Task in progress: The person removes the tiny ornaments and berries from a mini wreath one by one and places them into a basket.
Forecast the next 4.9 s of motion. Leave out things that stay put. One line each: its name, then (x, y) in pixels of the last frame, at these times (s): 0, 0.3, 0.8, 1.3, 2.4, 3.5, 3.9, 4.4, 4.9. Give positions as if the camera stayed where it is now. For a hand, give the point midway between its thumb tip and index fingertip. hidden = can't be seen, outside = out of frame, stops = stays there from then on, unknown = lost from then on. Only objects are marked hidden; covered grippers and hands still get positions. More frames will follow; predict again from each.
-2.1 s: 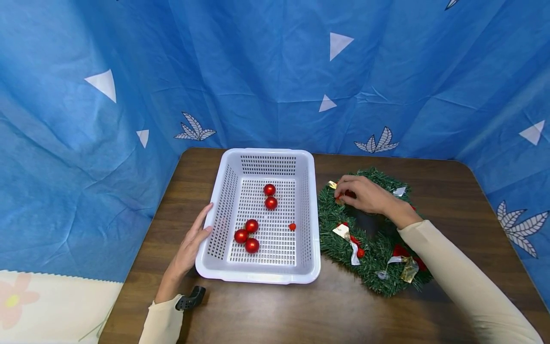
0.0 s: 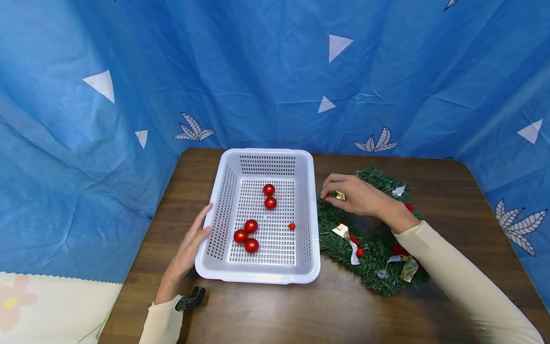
small red berry: (324, 199) (319, 202) (312, 209) hidden (285, 226) stops
right hand: (325, 203) (320, 207) (313, 214) unknown

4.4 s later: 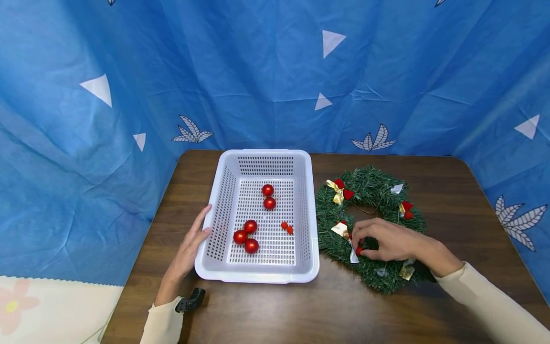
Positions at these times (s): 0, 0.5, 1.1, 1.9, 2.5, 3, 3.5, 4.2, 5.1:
small red berry: (358, 251) (358, 251) (358, 252) (356, 248) (353, 237) (345, 232) (336, 228) (320, 227) (307, 230)
right hand: (358, 257) (357, 259) (357, 260) (356, 255) (354, 245) (345, 240) (336, 235) (319, 234) (306, 237)

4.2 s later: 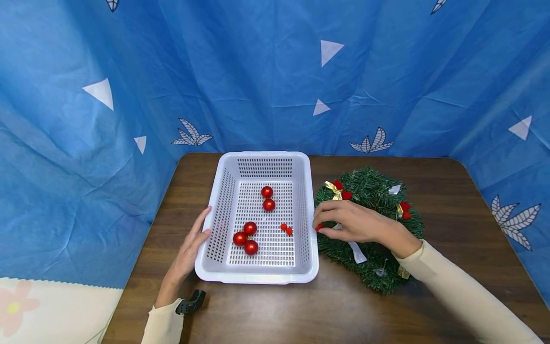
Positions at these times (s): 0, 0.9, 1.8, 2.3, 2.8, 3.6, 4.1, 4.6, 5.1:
small red berry: (319, 227) (307, 231) (261, 213) stops
right hand: (318, 234) (305, 237) (313, 234) (325, 231) (342, 224) (377, 214) (398, 215) (404, 221) (408, 223)

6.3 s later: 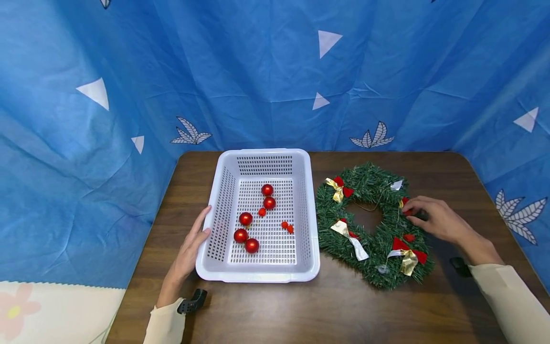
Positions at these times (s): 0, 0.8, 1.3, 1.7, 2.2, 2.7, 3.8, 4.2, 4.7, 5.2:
small red berry: (408, 213) (410, 214) (408, 211) (401, 208) (386, 206) (369, 207) (323, 208) (311, 211) (301, 216) (291, 257)
right hand: (408, 218) (408, 218) (406, 215) (400, 213) (384, 212) (366, 213) (323, 216) (309, 219) (300, 224) (299, 225)

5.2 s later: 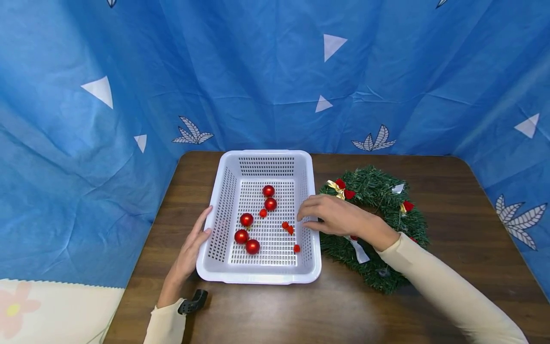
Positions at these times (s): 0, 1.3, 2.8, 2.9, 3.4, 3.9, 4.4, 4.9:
right hand: (301, 227) (350, 222) (403, 243) (404, 245) (408, 248) (413, 248) (412, 248) (409, 239)

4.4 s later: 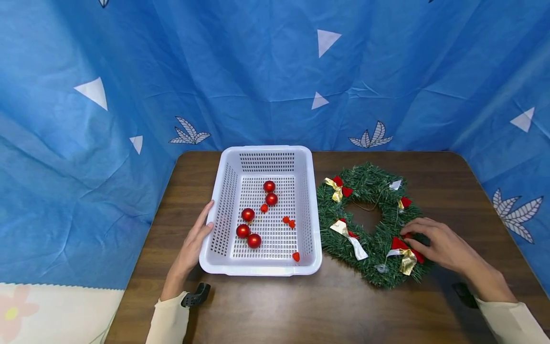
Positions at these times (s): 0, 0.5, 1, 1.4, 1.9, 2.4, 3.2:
small red berry: (407, 235) (405, 230) (371, 219) (352, 218) (324, 225) (305, 235) (280, 230)
right hand: (407, 244) (404, 236) (369, 226) (351, 224) (320, 234) (302, 242) (305, 237)

